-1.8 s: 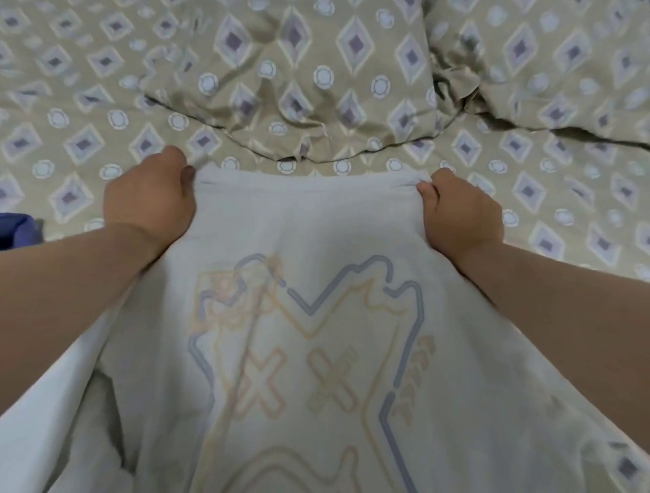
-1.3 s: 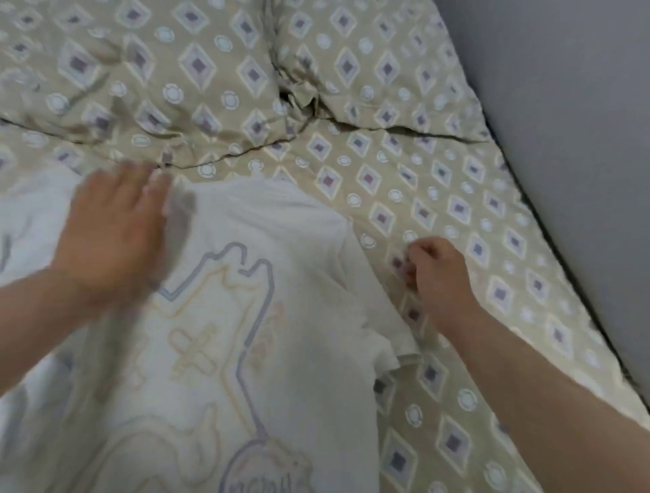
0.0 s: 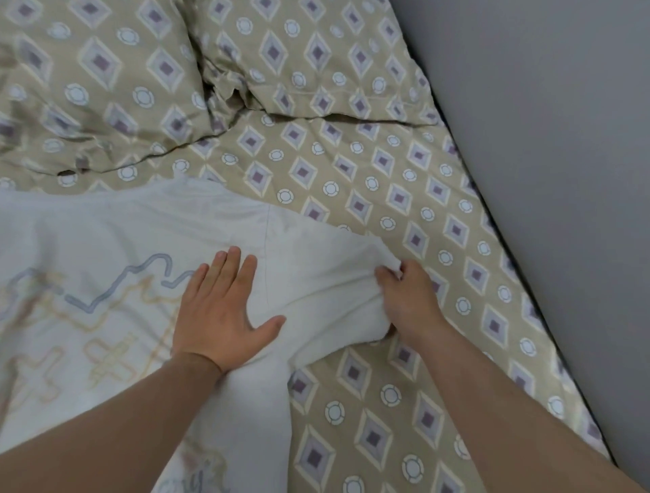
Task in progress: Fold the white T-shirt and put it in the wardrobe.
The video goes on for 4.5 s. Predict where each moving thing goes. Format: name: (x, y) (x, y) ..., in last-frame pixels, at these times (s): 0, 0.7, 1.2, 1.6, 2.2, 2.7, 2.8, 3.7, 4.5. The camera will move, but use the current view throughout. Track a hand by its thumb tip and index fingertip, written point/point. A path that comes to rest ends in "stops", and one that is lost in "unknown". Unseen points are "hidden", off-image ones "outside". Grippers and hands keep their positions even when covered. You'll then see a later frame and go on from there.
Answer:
white printed T-shirt: (122, 356) (87, 430) (81, 401) (9, 422) (33, 415) (60, 456) (52, 465) (49, 445) (62, 450)
left hand: (279, 313)/(247, 258) (275, 422)/(256, 341) outside outside outside outside outside outside outside
right hand: (380, 262)/(381, 269) (401, 311)/(406, 331) outside outside outside outside (41, 472)/(55, 416) outside (95, 424)/(99, 378)

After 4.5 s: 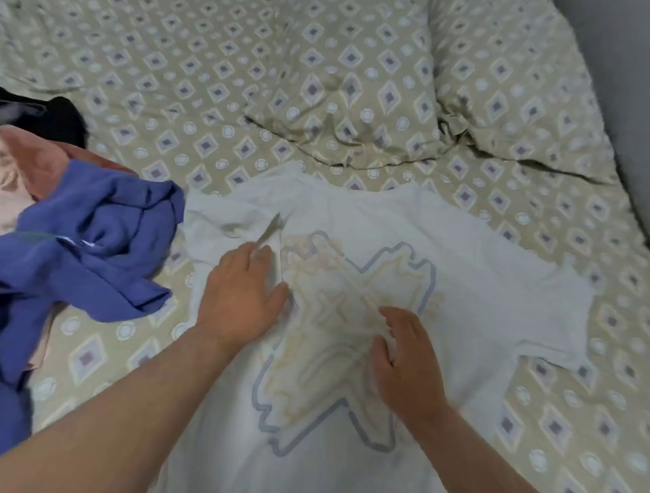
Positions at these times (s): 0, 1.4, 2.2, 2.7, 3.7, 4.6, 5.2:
white printed T-shirt: (345, 351) (348, 347) (331, 408) (341, 397) (332, 321) (332, 300) (333, 342)
left hand: (283, 282)/(264, 250) (399, 299)/(391, 285) outside outside (189, 307)/(180, 326) (193, 411)/(196, 398) (111, 488)/outside
right hand: (379, 339)/(377, 310) (430, 299)/(442, 246) outside outside (454, 343)/(456, 350) (461, 432)/(465, 441) outside

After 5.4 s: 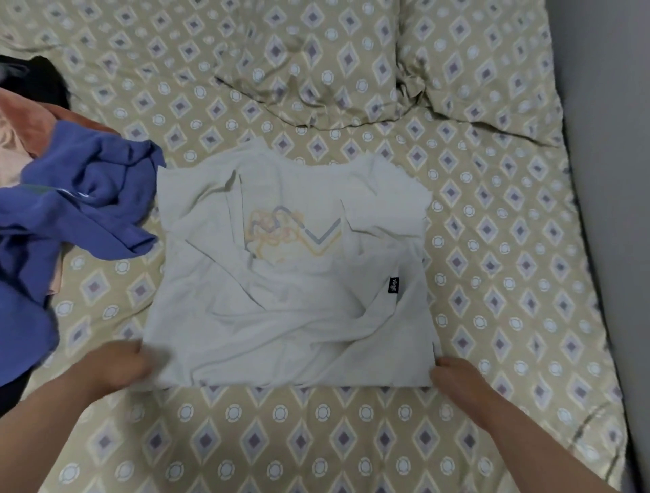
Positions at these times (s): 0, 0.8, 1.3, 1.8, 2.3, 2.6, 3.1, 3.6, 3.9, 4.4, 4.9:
white printed T-shirt: (292, 280) (293, 282) (293, 277) (286, 248) (296, 224) (295, 223) (295, 246) (308, 290) (309, 280) (312, 282) (312, 291)
left hand: (156, 358)/(146, 361) (187, 285)/(184, 274) (139, 284)/(143, 279) (97, 182)/(111, 200) (160, 210)/(157, 224) (175, 265)/(177, 283) (89, 234)/(90, 223) (136, 204)/(154, 190) (200, 234)/(191, 195) (195, 295)/(196, 293) (186, 293)/(172, 311)
right hand: (435, 376)/(435, 378) (413, 274)/(399, 266) (439, 262)/(438, 264) (457, 203)/(455, 219) (422, 212)/(438, 217) (403, 288)/(406, 296) unknown

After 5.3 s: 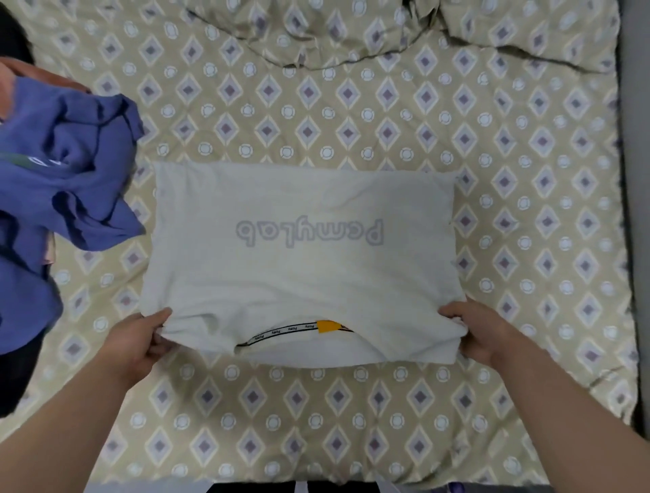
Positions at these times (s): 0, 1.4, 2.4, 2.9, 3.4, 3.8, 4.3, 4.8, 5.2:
white printed T-shirt: (305, 264) (251, 257) (245, 293) (235, 281) (246, 269) (249, 271) (162, 295) hidden hidden
left hand: (165, 313)/(158, 321) (229, 175)/(225, 180) (192, 356)/(196, 347) (157, 309)/(164, 296) (170, 253)/(145, 237) (198, 271)/(190, 275) (74, 308)/(76, 295) unknown
right hand: (437, 316)/(426, 302) (202, 313)/(205, 300) (298, 360)/(297, 350) (312, 286)/(302, 287) (307, 248)/(310, 265) (299, 264)/(305, 266) (248, 270)/(239, 259) unknown

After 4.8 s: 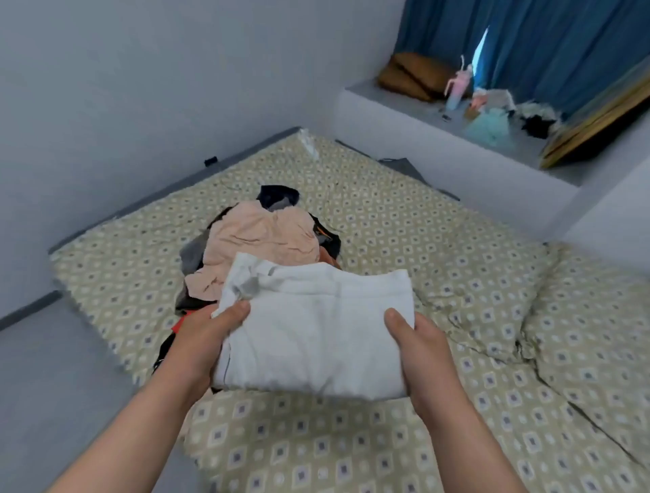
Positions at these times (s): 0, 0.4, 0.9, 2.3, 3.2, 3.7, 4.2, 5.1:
white printed T-shirt: (317, 330) outside hidden hidden hidden hidden hidden hidden
left hand: (246, 307)/(254, 310) outside unknown
right hand: (387, 313)/(378, 317) (115, 323)/(90, 327) unknown

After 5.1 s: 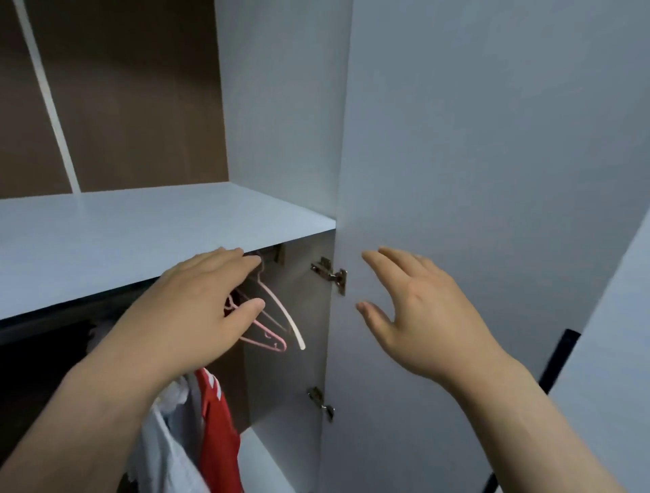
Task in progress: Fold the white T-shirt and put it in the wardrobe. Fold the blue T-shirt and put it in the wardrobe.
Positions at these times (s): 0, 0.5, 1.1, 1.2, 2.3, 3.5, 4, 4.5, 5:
left hand: (260, 295)/(260, 248) outside outside unknown
right hand: (363, 305)/(370, 258) outside unknown

